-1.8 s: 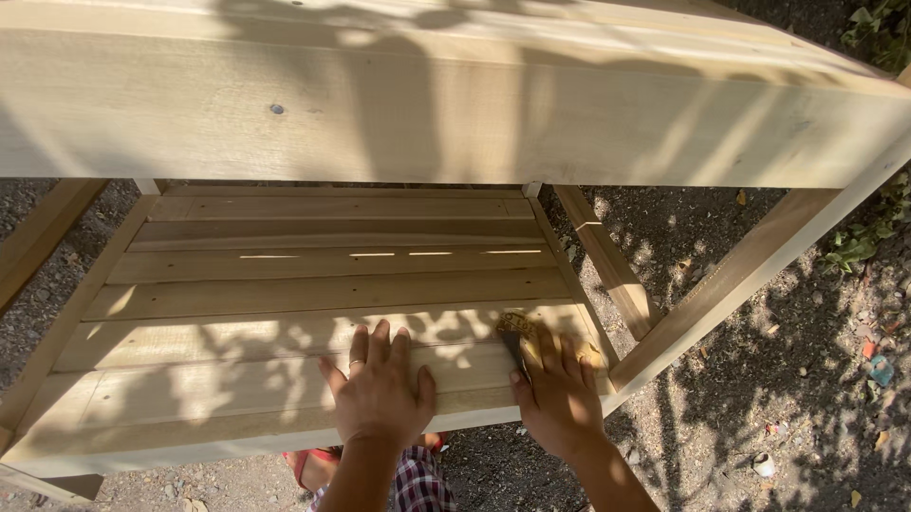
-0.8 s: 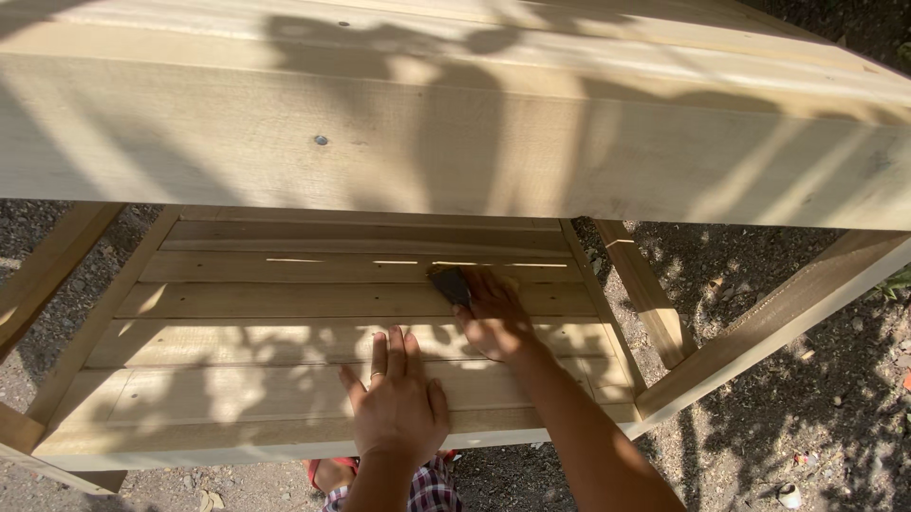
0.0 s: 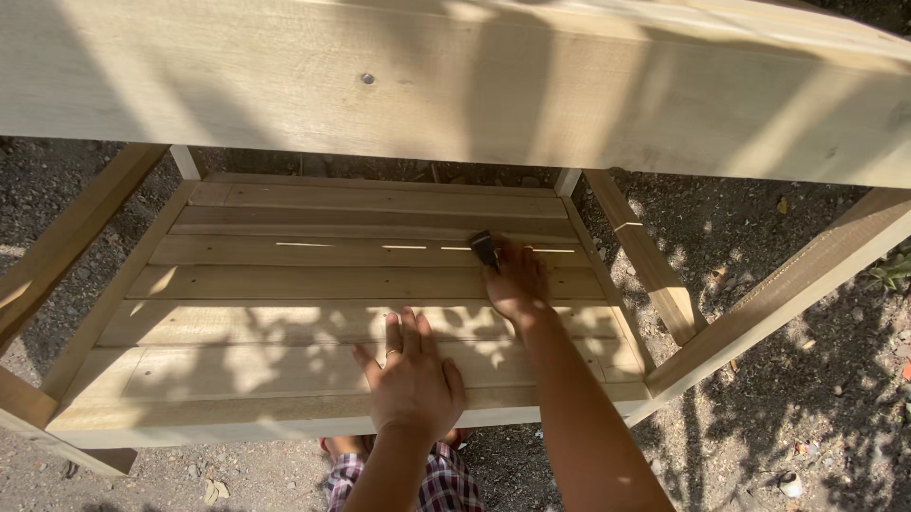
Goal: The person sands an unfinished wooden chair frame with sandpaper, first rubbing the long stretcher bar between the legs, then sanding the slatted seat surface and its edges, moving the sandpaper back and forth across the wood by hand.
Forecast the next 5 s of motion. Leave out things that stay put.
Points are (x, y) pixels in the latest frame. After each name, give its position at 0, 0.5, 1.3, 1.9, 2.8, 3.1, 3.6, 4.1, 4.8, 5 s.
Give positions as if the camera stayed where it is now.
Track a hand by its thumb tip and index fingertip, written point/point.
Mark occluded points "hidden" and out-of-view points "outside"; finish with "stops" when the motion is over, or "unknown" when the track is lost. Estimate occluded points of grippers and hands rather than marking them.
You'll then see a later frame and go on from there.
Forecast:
yellow sandpaper sheet bunched with a metal scraper: (498, 255) (575, 308) (472, 294) (326, 267) (83, 290) outside (76, 205) outside outside outside
left hand: (442, 365)/(418, 318) (264, 348)/(261, 323) (219, 378)/(215, 337) (119, 341)/(155, 344) (76, 380)/(52, 352) (37, 412)/(28, 385) outside outside outside outside
right hand: (484, 263)/(498, 237) (540, 324)/(547, 307) (446, 315)/(456, 305) (303, 284)/(327, 242) (31, 294)/(99, 247) outside (53, 253)/(97, 202) outside outside outside

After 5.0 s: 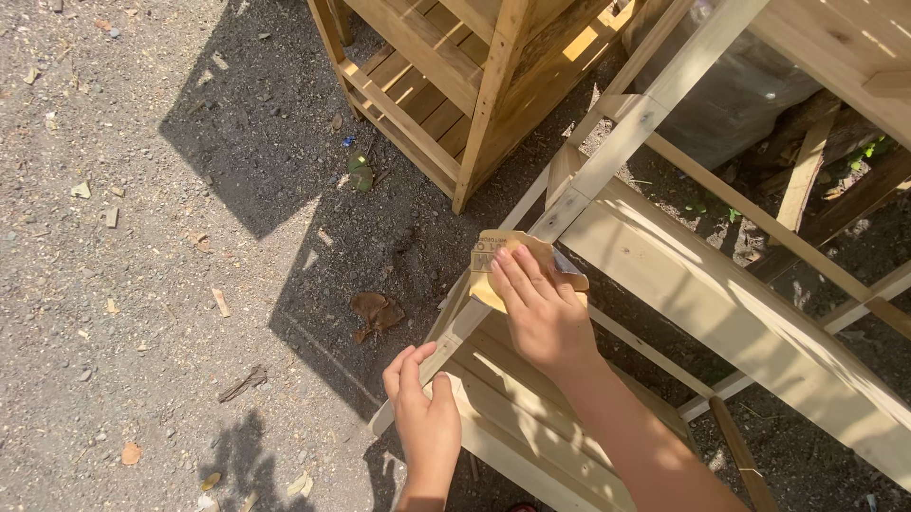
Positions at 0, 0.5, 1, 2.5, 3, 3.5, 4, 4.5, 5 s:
yellow sandpaper sheet bunched with a metal scraper: (515, 270) (496, 254) (531, 307) (651, 319) outside (473, 425) (613, 466) (590, 472) (582, 491)
left hand: (443, 375)/(437, 348) (480, 370)/(473, 340) (450, 375)/(443, 345) (590, 375)/(594, 344) (600, 451)/(604, 420) (532, 442)/(531, 421) (474, 414)/(470, 385) (551, 473)/(547, 439) (546, 475)/(538, 423)
right hand: (501, 295)/(491, 254) (493, 287)/(490, 243) (524, 340)/(510, 297) (629, 358)/(637, 321) outside (468, 450)/(474, 412) (592, 472)/(596, 463) (567, 484)/(567, 458) (572, 497)/(556, 480)

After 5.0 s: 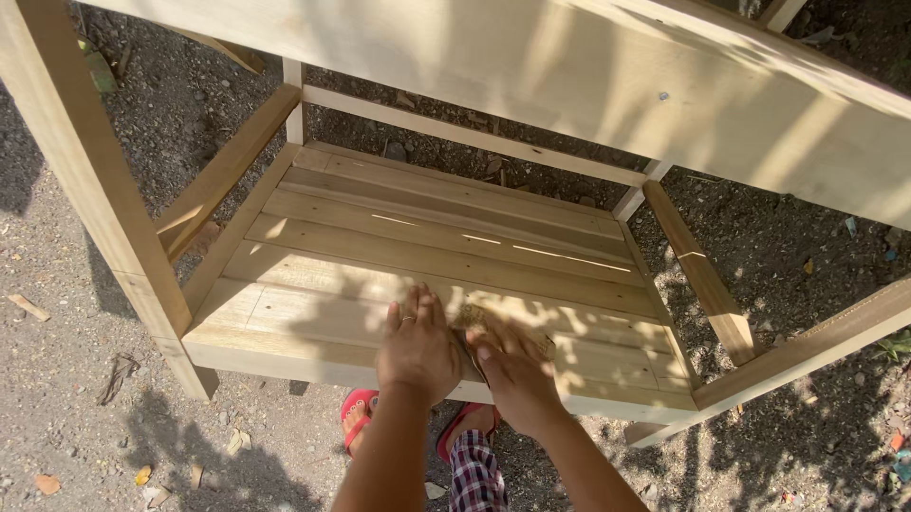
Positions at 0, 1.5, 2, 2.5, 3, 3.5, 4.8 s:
yellow sandpaper sheet bunched with a metal scraper: (498, 338) (558, 361) (556, 335) (538, 325) (522, 330) (594, 336) (601, 351)
left hand: (446, 340)/(427, 287) (467, 343)/(454, 300) (469, 351)/(454, 303) (463, 356)/(450, 305) (461, 350)/(447, 304) (448, 343)/(439, 302) (531, 364)/(524, 316)
right hand: (483, 351)/(472, 336) (494, 332)/(529, 293) (499, 314)/(523, 298) (492, 316)/(482, 287) (487, 327)/(485, 305) (571, 343)/(581, 311) (566, 365)/(596, 334)

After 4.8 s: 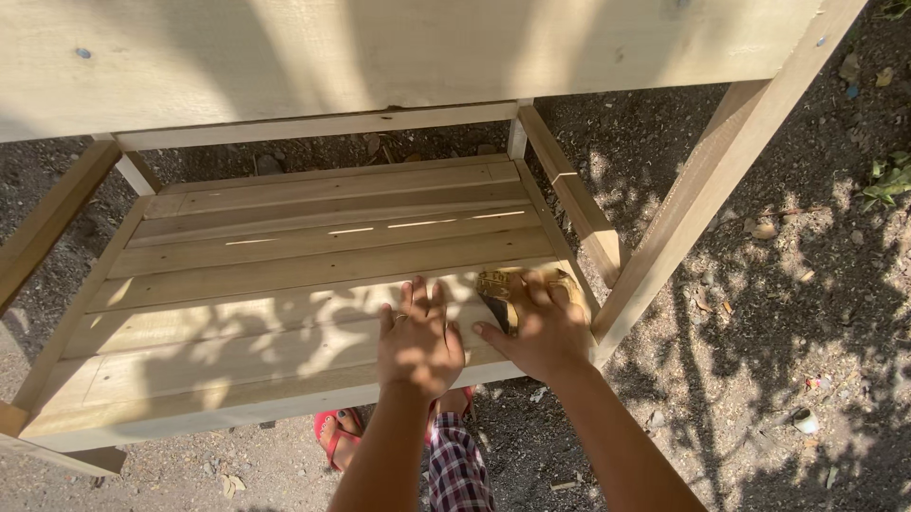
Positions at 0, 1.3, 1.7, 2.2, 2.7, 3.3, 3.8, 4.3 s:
yellow sandpaper sheet bunched with a metal scraper: (524, 294) (526, 289) (516, 245) (525, 240) (516, 238) (459, 263) (424, 250) (362, 263)
left hand: (448, 331)/(434, 284) (449, 328)/(437, 287) (447, 330)/(435, 288) (447, 329)/(434, 287) (450, 332)/(437, 286) (451, 340)/(436, 309) (450, 342)/(434, 282) (372, 346)/(350, 290)
right hand: (487, 320)/(519, 277) (493, 316)/(495, 278) (480, 261)/(495, 227) (492, 265)/(508, 233) (481, 252)/(495, 215) (437, 291)/(453, 249) (425, 275)/(439, 241) (350, 304)/(357, 274)

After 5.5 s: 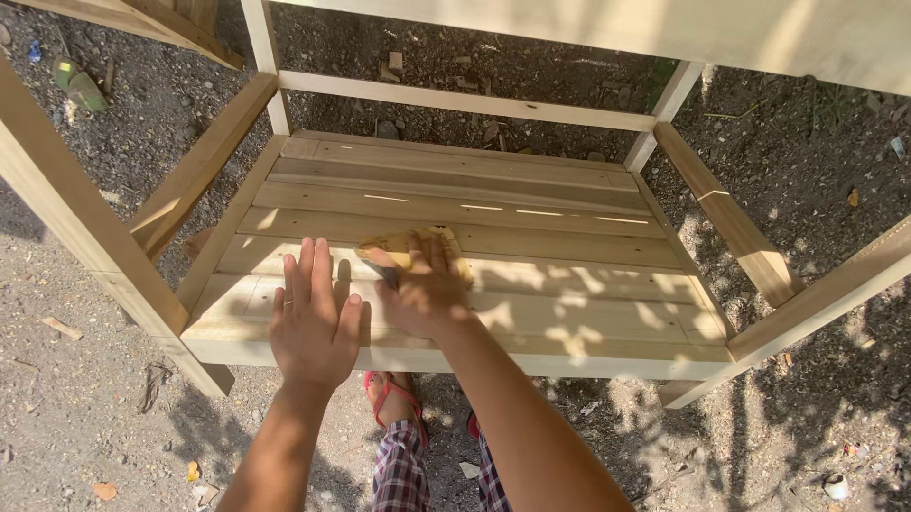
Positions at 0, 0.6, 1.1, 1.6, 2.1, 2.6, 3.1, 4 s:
yellow sandpaper sheet bunched with a metal scraper: (413, 256) (283, 209) (375, 243) (401, 239) (447, 232) (452, 235) (443, 248) (459, 257)
left hand: (353, 301)/(317, 248) (282, 251)/(285, 232) (398, 275)/(395, 244) (442, 263)/(431, 230) (488, 258)/(478, 222) (491, 258)/(480, 227) (478, 270)/(469, 247) (484, 299)/(473, 287)
right hand: (386, 287)/(389, 266) (449, 281)/(453, 271) (451, 297)/(464, 278) (453, 311)/(461, 276) (525, 307)/(540, 265) (516, 307)/(526, 271) (514, 311)/(526, 274) (513, 315)/(527, 279)

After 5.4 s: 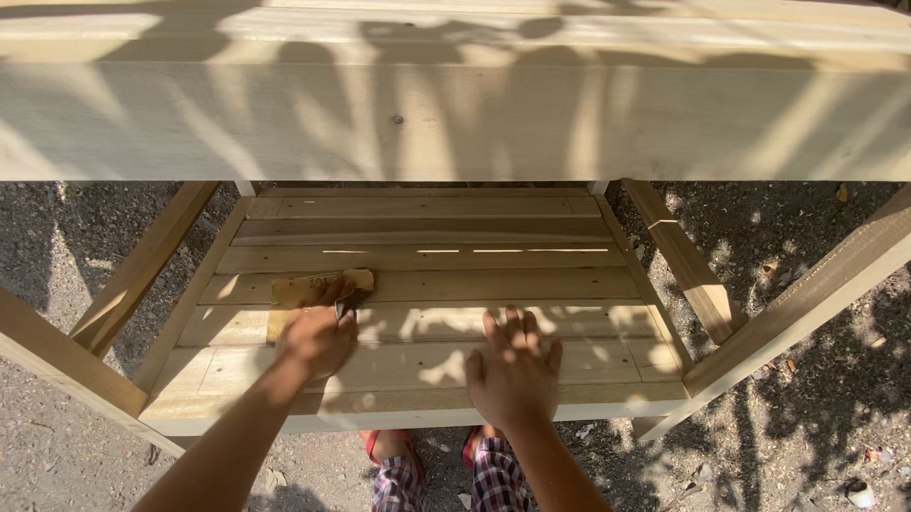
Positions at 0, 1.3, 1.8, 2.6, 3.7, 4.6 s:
yellow sandpaper sheet bunched with a metal scraper: (316, 297) (216, 279) (290, 270) (223, 263) (270, 286) (227, 261)
left hand: (349, 314)/(343, 285) (257, 274)/(260, 247) (333, 277)/(333, 249) (271, 252)/(267, 239) (313, 297)/(313, 281) (269, 259)/(269, 238)
right hand: (477, 352)/(493, 313) (405, 332)/(429, 305) (423, 314)/(438, 273) (421, 307)/(428, 264) (411, 311)/(420, 263) (474, 288)/(505, 232)

